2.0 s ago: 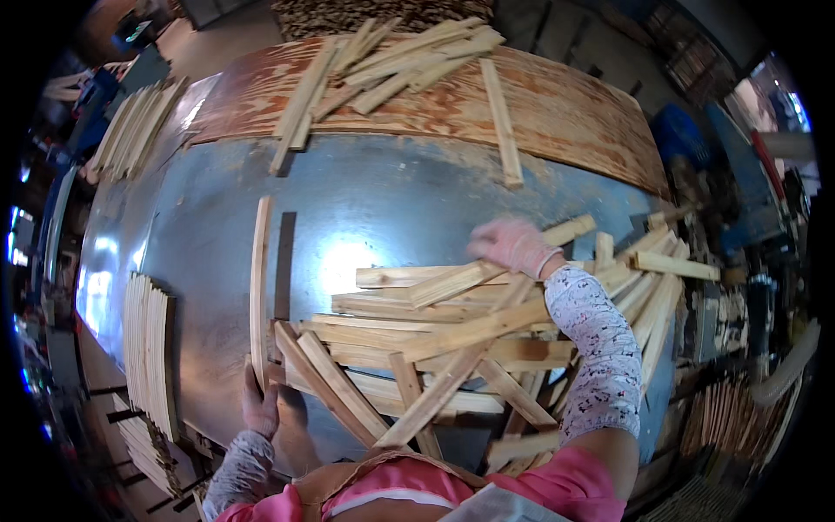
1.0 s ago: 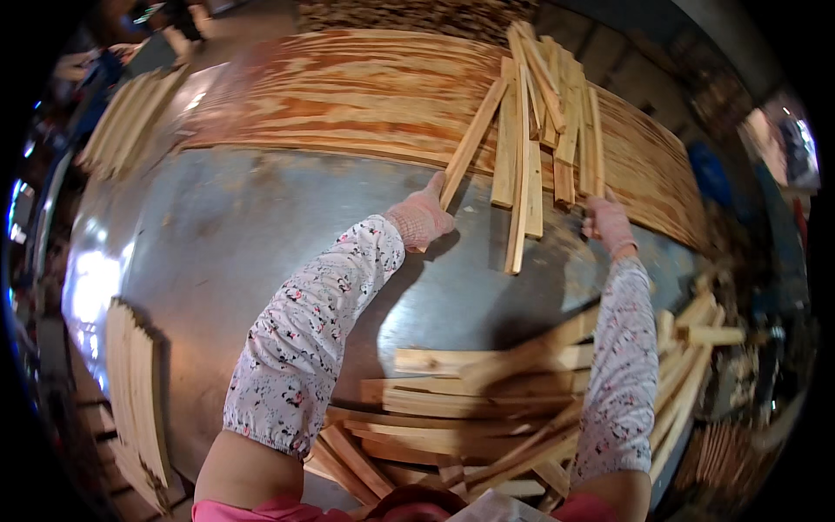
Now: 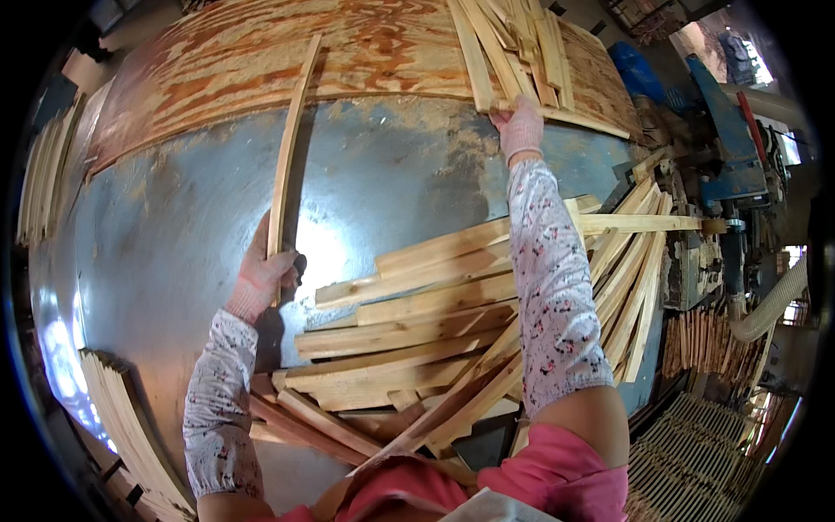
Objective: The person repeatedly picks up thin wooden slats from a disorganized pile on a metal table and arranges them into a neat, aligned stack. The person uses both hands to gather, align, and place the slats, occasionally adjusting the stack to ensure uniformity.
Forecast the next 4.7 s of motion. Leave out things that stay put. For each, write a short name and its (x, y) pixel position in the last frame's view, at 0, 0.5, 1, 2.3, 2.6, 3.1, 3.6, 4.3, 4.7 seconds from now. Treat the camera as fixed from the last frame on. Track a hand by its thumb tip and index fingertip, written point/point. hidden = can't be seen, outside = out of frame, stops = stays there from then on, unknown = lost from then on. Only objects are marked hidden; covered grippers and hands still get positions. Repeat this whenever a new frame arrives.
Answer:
pale wooden slat: (286, 167) (289, 257) (191, 398) hidden hidden hidden hidden hidden hidden
pale wooden slat: (493, 52) (313, 255) (213, 414) hidden hidden hidden hidden hidden hidden
knotty wooden slat: (442, 391) (442, 391) (442, 391) (409, 389) (333, 411) (562, 244) (562, 244) hidden hidden
pale wooden slat: hidden hidden (578, 389) (578, 389) (578, 389) (534, 415) (592, 332) (442, 323) (242, 421)
tan wooden slat: hidden hidden hidden hidden (458, 294) (458, 294) (447, 305) (219, 412) (230, 399)
left hand: (291, 254)/(277, 211) (329, 325)/(327, 290) (234, 461)/(235, 448) (302, 464)/(302, 442) (366, 462)/(363, 451) (479, 379)/(474, 292) (373, 421)/(379, 379) (223, 467)/(238, 453) (222, 467)/(240, 455)
right hand: (520, 94)/(513, 97) (326, 399)/(317, 378) (476, 441)/(483, 425) (387, 432)/(427, 409) (507, 441)/(491, 432) (471, 459)/(472, 457) (558, 449)/(572, 433) (441, 414)/(462, 378) (248, 466)/(252, 447)

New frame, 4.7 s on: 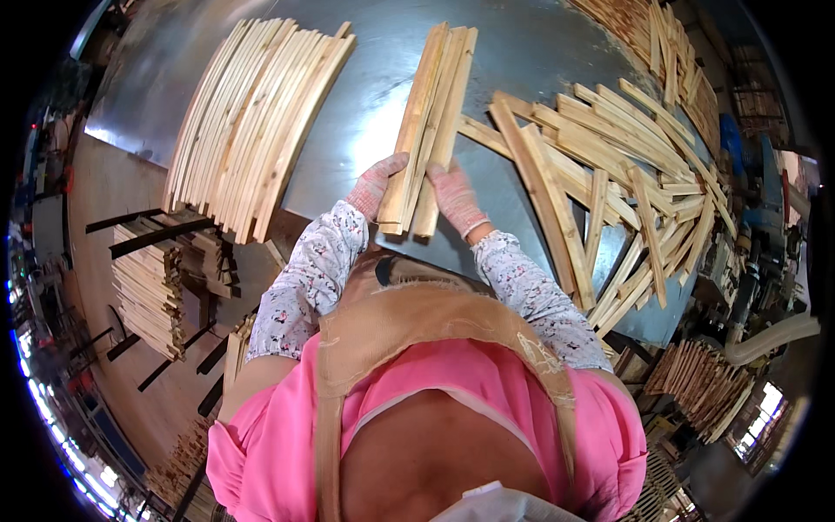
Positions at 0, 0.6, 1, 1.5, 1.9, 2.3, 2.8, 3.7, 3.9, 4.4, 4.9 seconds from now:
pale wooden slat: (446, 130) (383, 127) (358, 90) (431, 110) (413, 92) (460, 58) (455, 207) hidden hidden hidden hidden
tan wooden slat: (414, 127) (352, 133) (310, 132) (399, 140) (384, 144) (354, 113) (421, 119) (232, 130) (235, 136) stops
pale wooden slat: (428, 128) (360, 135) (288, 128) (352, 107) (329, 101) (329, 101) (329, 101) hidden hidden hidden hidden
reddish-edged wooden slat: (561, 209) (561, 209) (561, 209) (561, 209) (561, 209) (561, 209) (561, 209) (534, 151) (513, 145) (352, 137) (321, 119)
reddish wooden slat: (538, 193) (538, 193) (538, 193) (538, 193) (538, 193) (538, 193) (538, 193) hidden hidden (412, 132) (332, 133)
left hand: (400, 153)/(416, 160) (337, 194)/(328, 169) (287, 181)/(307, 166) (319, 187)/(304, 164) (369, 150)/(375, 145) (346, 127)/(355, 125) (392, 157)/(392, 145) (232, 156)/(216, 140) (282, 177)/(277, 154) (358, 159)/(353, 155) (327, 145)/(319, 131)
right hand: (429, 166)/(433, 160) (350, 180)/(373, 165) (318, 163)/(328, 154) (384, 157)/(397, 149) (385, 147)/(400, 132) (491, 157)/(522, 131) (544, 177)/(539, 161) (542, 220)/(568, 190) (507, 201)/(536, 172) (415, 106)/(413, 110) (315, 182)/(329, 175)

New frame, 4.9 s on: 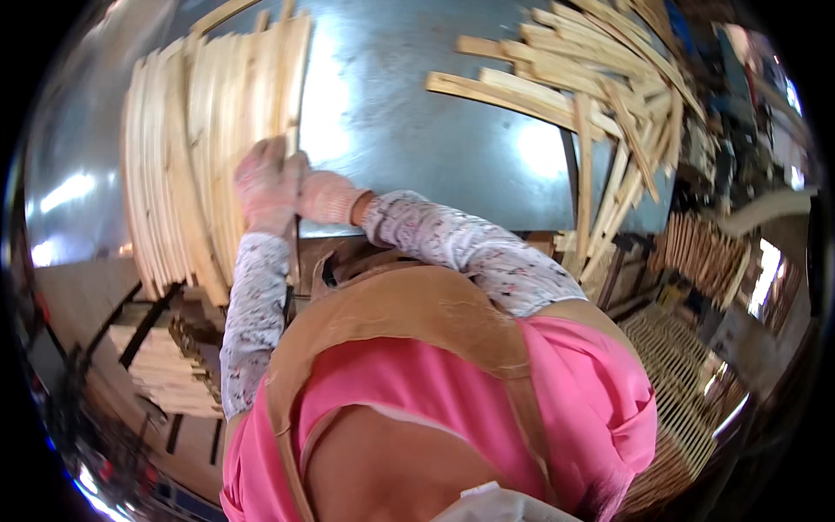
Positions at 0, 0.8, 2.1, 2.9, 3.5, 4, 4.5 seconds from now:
yellowish wooden slat: hidden (543, 92) (613, 267) (599, 205) (618, 211) (605, 185) (568, 164)
pale wooden slat: hidden (603, 179) (603, 179) (587, 192) (595, 195) (596, 183) (558, 162)
left hand: (299, 156)/(282, 142) (513, 124)/(499, 128) (585, 239)/(576, 233) (593, 205)/(589, 165) (587, 230)/(593, 197) (583, 239)/(579, 203) (522, 226)/(519, 191)
right hand: (301, 197)/(309, 181) (595, 125)/(601, 111) (607, 270)/(624, 252) (577, 252)/(571, 250) (579, 256)/(580, 248) (566, 242)/(571, 233) (622, 176)/(636, 176)

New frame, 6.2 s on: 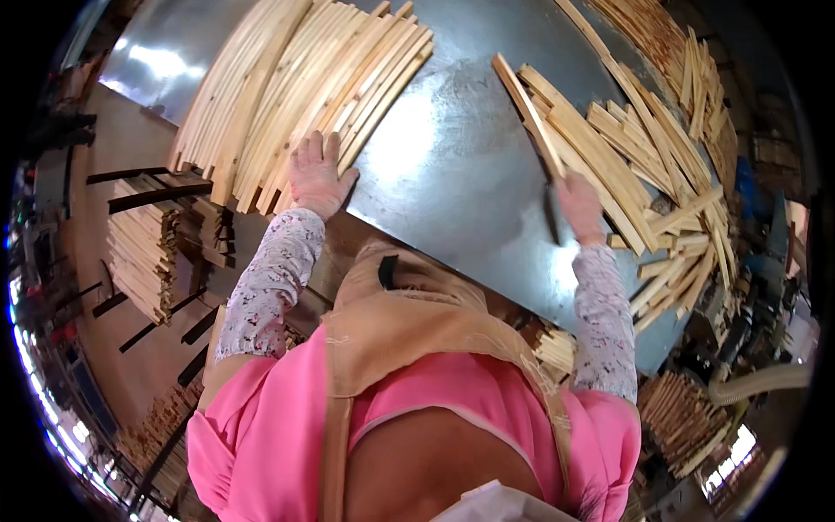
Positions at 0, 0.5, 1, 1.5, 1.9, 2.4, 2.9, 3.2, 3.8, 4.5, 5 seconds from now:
tan wooden slat: (250, 98) (250, 98) (250, 98) (250, 98) (250, 98) (250, 98) (250, 98) (250, 98) (250, 98) (271, 89) (316, 65)
brown-edged wooden slat: (532, 124) (390, 104) (376, 122) (376, 122) hidden hidden hidden hidden hidden hidden hidden
pale wooden slat: (594, 176) (594, 176) (548, 150) (467, 127) (384, 127) (390, 122) hidden hidden hidden hidden hidden
pale wooden slat: hidden hidden hidden (580, 147) (551, 113) (596, 113) (454, 113) (395, 131) hidden hidden hidden
reddish wooden slat: hidden hidden hidden (575, 122) (558, 93) (610, 106) (504, 134) (465, 115) (394, 138) (389, 127) hidden
pale wooden slat: hidden hidden hidden hidden hidden hidden hidden hidden (259, 90) (291, 92) (334, 54)
left hand: (353, 172)/(331, 134) (341, 170)/(321, 137) (479, 190)/(470, 165) (482, 159)/(465, 144) (353, 196)/(331, 163) (405, 168)/(384, 135) (429, 183)/(415, 166) (391, 185)/(360, 150) (239, 149)/(226, 132) (242, 145)/(241, 144) (299, 115)/(297, 112)
right hand: (559, 182)/(566, 178) (468, 174)/(486, 139) (600, 221)/(609, 196) (480, 192)/(480, 173) (572, 149)/(584, 112) (598, 117)/(584, 86) (517, 101)/(501, 102) (480, 79)/(471, 83) (408, 126)/(416, 114) (347, 98)/(352, 86) (318, 113)/(334, 94)

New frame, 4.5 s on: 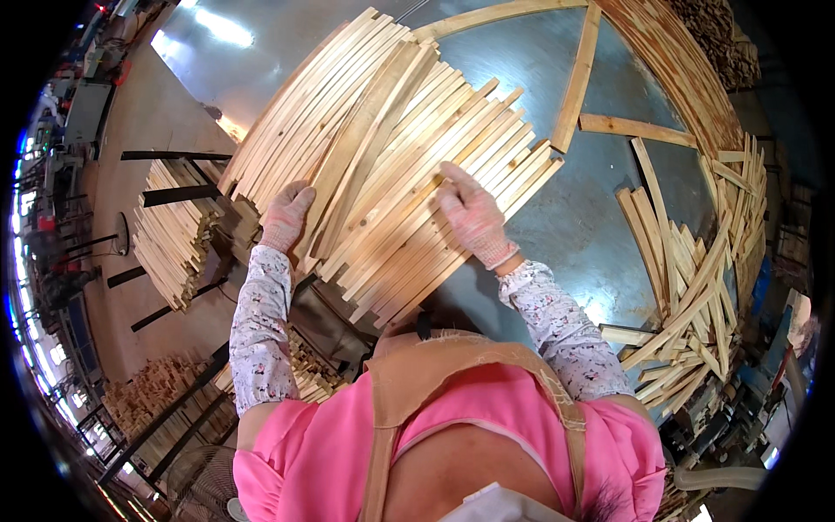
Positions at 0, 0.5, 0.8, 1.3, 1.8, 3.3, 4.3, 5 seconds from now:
tan wooden slat: (352, 137) (418, 147) (377, 124) (381, 124) (326, 114) stops
pale wooden slat: (373, 146) (447, 155) (699, 160) (687, 239) (687, 239) hidden hidden hidden
knotty wooden slat: hidden hidden hidden hidden hidden (553, 180) (644, 136) (661, 94)
reddish wooden slat: (639, 129) (639, 129) (639, 129) (639, 129) (639, 129) (639, 129) (639, 129) (617, 129)
tan wooden slat: (578, 78) (578, 78) (578, 78) (578, 78) (578, 78) (578, 78) (578, 78) outside
pale wooden slat: (496, 14) (496, 14) (496, 14) (496, 14) (496, 14) (496, 14) (496, 14) outside
left hand: (310, 192)/(307, 184) (389, 200)/(384, 190) (341, 187)/(335, 173) (350, 200)/(340, 171) (424, 246)/(416, 224) (498, 257)/(495, 254) (548, 67)/(535, 41) (489, 16)/outside
right hand: (442, 195)/(446, 174) (415, 216)/(430, 186) (674, 172)/(681, 179) (551, 158)/(562, 140) (541, 140)/(546, 140) (548, 195)/(527, 190) (623, 201)/(629, 196) (640, 100)/(650, 108)

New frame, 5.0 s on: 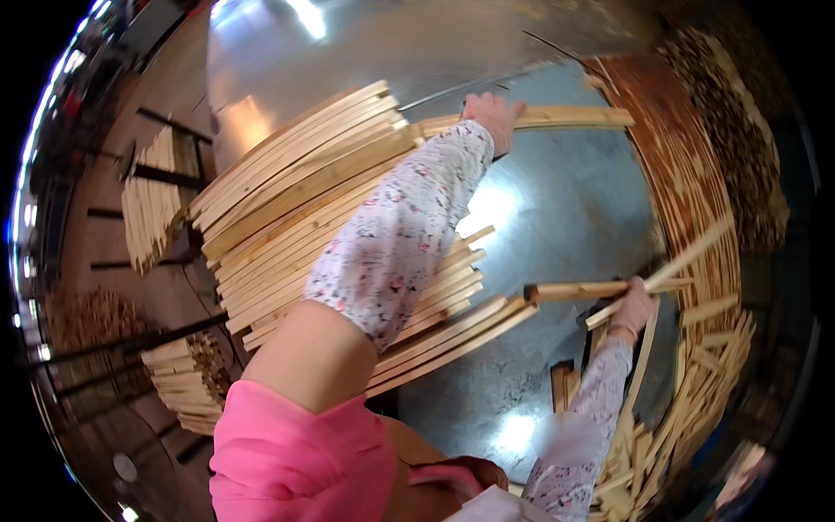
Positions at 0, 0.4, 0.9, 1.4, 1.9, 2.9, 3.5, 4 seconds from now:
knotty wooden slat: (665, 271) (707, 320) (539, 381) hidden hidden hidden hidden hidden
reddish wooden slat: (603, 290) (640, 334) (484, 394) (433, 421) outside hidden hidden hidden
tan wooden slat: (535, 121) (495, 152) hidden hidden hidden hidden hidden hidden
pale wooden slat: (528, 114) (563, 127) hidden hidden hidden hidden hidden hidden
pale wooden slat: hidden hidden hidden hidden (552, 492) (554, 487) (439, 366) (414, 369)
left hand: (508, 133)/(519, 112) (547, 151)/(547, 138) (440, 415)/(450, 390) (359, 420)/(370, 398) (458, 471)/(482, 455) (519, 479)/(517, 472) (372, 393)/(380, 380) (433, 423)/(441, 410)
right hand: (638, 273)/(646, 282) (679, 317)/(671, 314) (497, 388)/(503, 381) (428, 405)/(426, 394) outside (388, 509)/(392, 504) (525, 431)/(550, 424) (551, 443)/(575, 442)

